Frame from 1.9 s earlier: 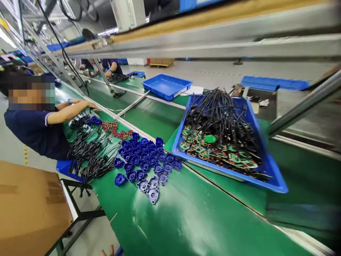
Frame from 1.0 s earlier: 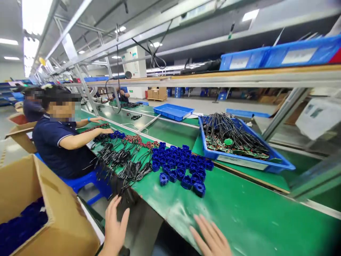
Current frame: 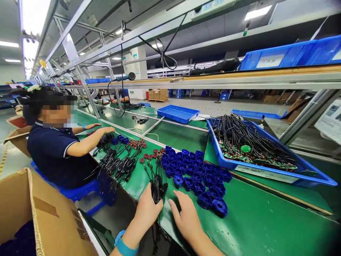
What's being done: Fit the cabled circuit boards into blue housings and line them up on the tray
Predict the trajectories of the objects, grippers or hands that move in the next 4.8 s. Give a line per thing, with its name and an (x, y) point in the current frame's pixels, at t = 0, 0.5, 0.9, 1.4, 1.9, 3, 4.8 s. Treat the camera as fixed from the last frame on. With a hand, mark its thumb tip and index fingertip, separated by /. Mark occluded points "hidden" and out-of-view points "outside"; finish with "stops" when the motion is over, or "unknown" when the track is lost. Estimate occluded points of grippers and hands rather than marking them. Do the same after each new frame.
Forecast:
bundle of black cables with round circuit boards: (157, 185) (159, 183) (159, 187) (170, 197) (183, 217) outside outside
left hand: (161, 200)/(153, 182) (144, 169)/(143, 172) (161, 154)/(161, 149) (158, 165)/(154, 156) (164, 180)/(163, 169) (226, 227)/(210, 210) (202, 143)/(196, 140)
right hand: (172, 198)/(173, 189) (159, 207)/(162, 180) (173, 211)/(163, 186) (191, 218)/(174, 193) (214, 249)/(191, 222) outside (329, 250)/(328, 229)

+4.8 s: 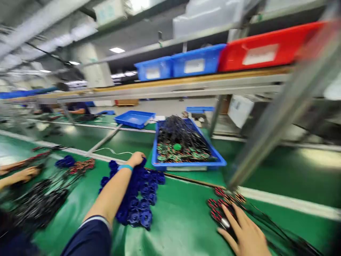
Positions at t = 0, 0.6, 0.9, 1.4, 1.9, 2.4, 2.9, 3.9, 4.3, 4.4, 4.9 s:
bundle of black cables with round circuit boards: (261, 224) outside stops
blue plastic housing: (142, 161) (173, 211) (194, 222) (194, 221) (195, 224) (200, 234) (205, 239) (204, 232) (203, 239) (204, 242) (208, 248)
round circuit board with black cable: hidden (219, 228) (211, 246) (211, 240) (216, 239) (207, 236) (208, 238) (205, 232) (204, 238) (205, 241) (209, 248)
left hand: (137, 155)/(134, 152) (168, 200)/(172, 197) (189, 212)/(193, 209) (196, 230)/(196, 212) (196, 232)/(196, 213) (203, 245)/(206, 228) (207, 251)/(208, 231) (204, 240)/(207, 234) outside/(201, 233) outside/(207, 238) outside/(214, 245)
right hand: (222, 228)/(222, 208) (220, 234)/(215, 223) (212, 251)/(218, 229) (209, 244)/(209, 232) (212, 242)/(212, 232) (206, 244)/(204, 228) (212, 243)/(208, 233) (223, 244)/(221, 241) (223, 241)/(219, 244) (224, 242)/(219, 246) (220, 242)/outside

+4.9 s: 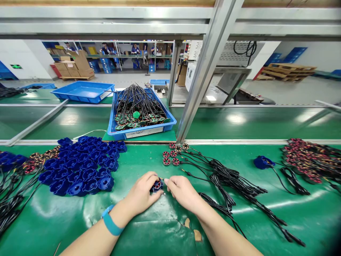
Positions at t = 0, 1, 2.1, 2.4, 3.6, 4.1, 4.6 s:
blue plastic housing: (157, 186) (156, 185) (159, 187) (157, 184) (163, 188) (174, 202) (210, 188)
round circuit board with black cable: (157, 186) (155, 185) (160, 188) (158, 183) (164, 188) (174, 203) (211, 188)
left hand: (159, 191)/(161, 182) (162, 191)/(162, 184) (162, 191)/(163, 184) (160, 186)/(158, 181) (164, 192)/(162, 180) (162, 202)/(165, 179) (143, 174)/(132, 160)
right hand: (165, 179)/(170, 191) (157, 183)/(163, 195) (163, 182)/(162, 183) (164, 186)/(165, 179) (176, 201)/(181, 182) (170, 203)/(170, 198) unknown

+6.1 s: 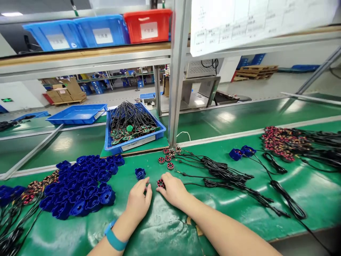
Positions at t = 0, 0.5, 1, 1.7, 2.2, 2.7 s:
blue plastic housing: (140, 174) (140, 174) (140, 174) (152, 184) (154, 185) (155, 186)
left hand: (149, 187)/(150, 179) (153, 189)/(158, 180) (154, 191)/(158, 181) (155, 190)/(153, 178) (157, 192)/(156, 180) (156, 192)/(157, 180)
right hand: (159, 187)/(163, 182) (156, 188)/(161, 183) (158, 187)/(161, 183) (157, 186)/(157, 180) (157, 186)/(154, 183) (157, 187)/(154, 182)

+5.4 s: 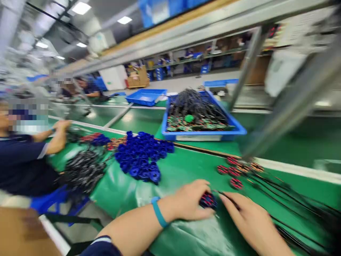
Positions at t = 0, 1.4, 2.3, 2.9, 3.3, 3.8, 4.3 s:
blue plastic housing: (208, 201) (211, 199) (216, 202) (212, 198) (211, 196) (213, 199) (210, 192)
round circuit board with black cable: (208, 200) (211, 201) (215, 203) (211, 198) (211, 196) (213, 200) (211, 191)
left hand: (215, 218)/(213, 196) (224, 223)/(210, 198) (222, 220)/(210, 199) (218, 209)/(213, 196) (218, 209)/(212, 195) (216, 210)/(215, 197) (214, 199)/(212, 187)

